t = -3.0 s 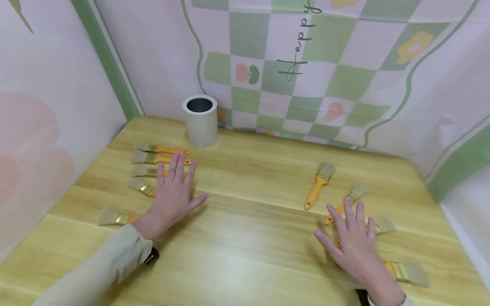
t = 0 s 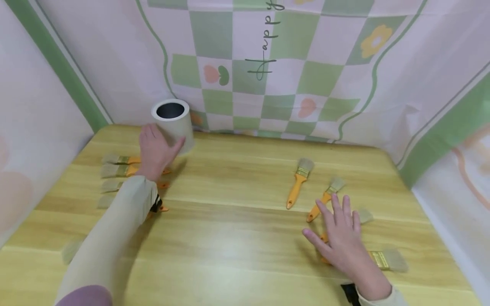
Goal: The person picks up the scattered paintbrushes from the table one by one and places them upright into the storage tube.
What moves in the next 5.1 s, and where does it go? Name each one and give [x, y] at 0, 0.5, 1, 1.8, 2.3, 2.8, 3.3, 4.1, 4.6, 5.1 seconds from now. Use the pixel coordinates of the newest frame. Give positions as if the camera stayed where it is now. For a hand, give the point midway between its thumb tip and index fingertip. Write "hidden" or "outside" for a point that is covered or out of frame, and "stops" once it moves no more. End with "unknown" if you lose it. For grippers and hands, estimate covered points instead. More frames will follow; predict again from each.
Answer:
white cylindrical storage tube: [175, 126] [176, 129] [178, 130] [186, 134] [206, 148] [214, 157] stops
wide orange-handled paintbrush: [368, 258] [368, 258] [368, 258] [368, 258] [368, 258] [365, 260] [359, 257] [372, 258] [376, 258] [416, 231]
left hand: [179, 131] [178, 120] [180, 108] [193, 115] [214, 131] [225, 140] stops

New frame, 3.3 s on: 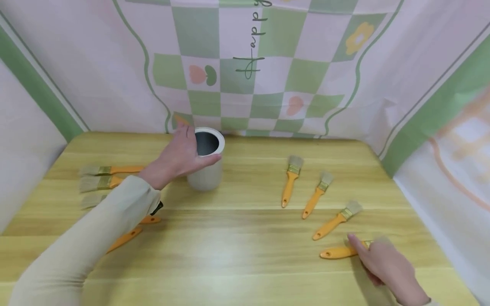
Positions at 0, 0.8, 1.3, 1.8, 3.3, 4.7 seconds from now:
white cylindrical storage tube: [204, 161] [205, 161] [205, 161] [204, 162] [224, 183] [237, 202]
wide orange-handled paintbrush: [355, 248] [368, 248] [371, 247] [406, 219] [363, 145] [260, 168]
left hand: [216, 141] [214, 143] [216, 142] [215, 142] [238, 166] [256, 184]
right hand: [370, 256] [374, 254] [382, 252] [411, 227] [353, 154] [266, 174]

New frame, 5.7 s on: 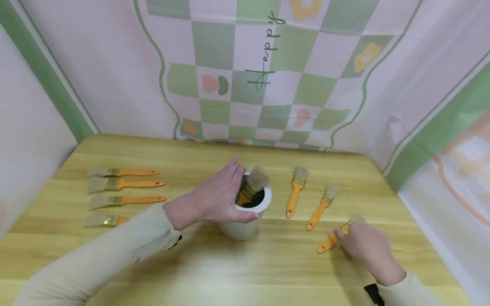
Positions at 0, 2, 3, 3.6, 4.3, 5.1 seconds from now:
narrow orange-handled paintbrush: [340, 235] [356, 236] [373, 176] [362, 149] [322, 161] [274, 177]
right hand: [353, 235] [366, 236] [375, 180] [360, 155] [319, 167] [275, 184]

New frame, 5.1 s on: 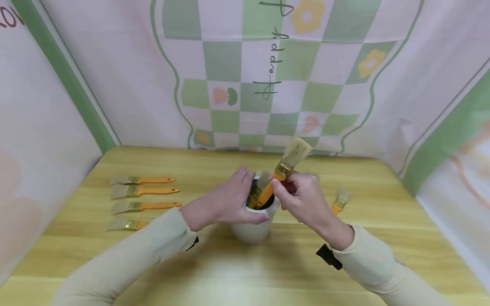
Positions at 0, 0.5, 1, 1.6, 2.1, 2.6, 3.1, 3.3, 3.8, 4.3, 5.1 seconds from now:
narrow orange-handled paintbrush: [279, 177] [259, 198] stops
narrow orange-handled paintbrush: [337, 209] [337, 209] [337, 209] [333, 210] [333, 214] [339, 216] [340, 209] [340, 205] [340, 187] [339, 165] [317, 158]
right hand: [281, 185] [285, 179] [338, 184] [349, 213] [346, 209] [351, 215] [355, 215] [355, 212] [354, 199] [347, 169] [321, 164]

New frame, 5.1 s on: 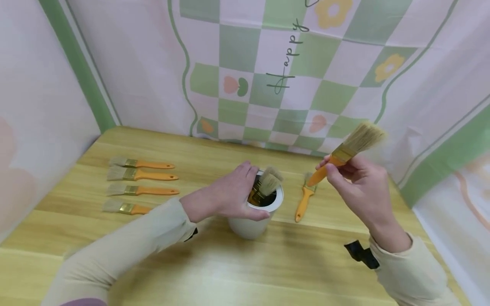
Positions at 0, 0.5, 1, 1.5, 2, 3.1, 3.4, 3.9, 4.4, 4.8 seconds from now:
narrow orange-handled paintbrush: [338, 159] [311, 165] [290, 169] [279, 170] [275, 173] [265, 194] [265, 194] hidden hidden hidden
right hand: [333, 165] [307, 173] [292, 176] [282, 176] [280, 178] [330, 175] [329, 195] [315, 195] [316, 194] [324, 200]

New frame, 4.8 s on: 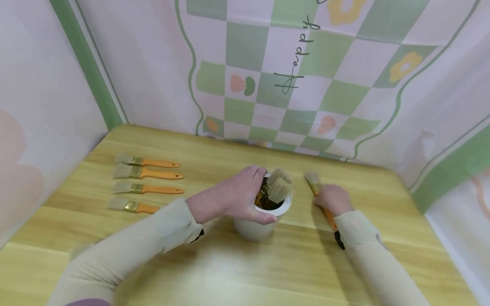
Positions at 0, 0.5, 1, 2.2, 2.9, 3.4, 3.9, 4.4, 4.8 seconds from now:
medium orange-handled paintbrush: [322, 201] [327, 205] [329, 203] [333, 166] [348, 159] [346, 157] [329, 155] [284, 165] [283, 169]
right hand: [331, 203] [336, 210] [337, 207] [342, 167] [350, 159] [345, 151] [329, 149] [294, 162] [294, 167]

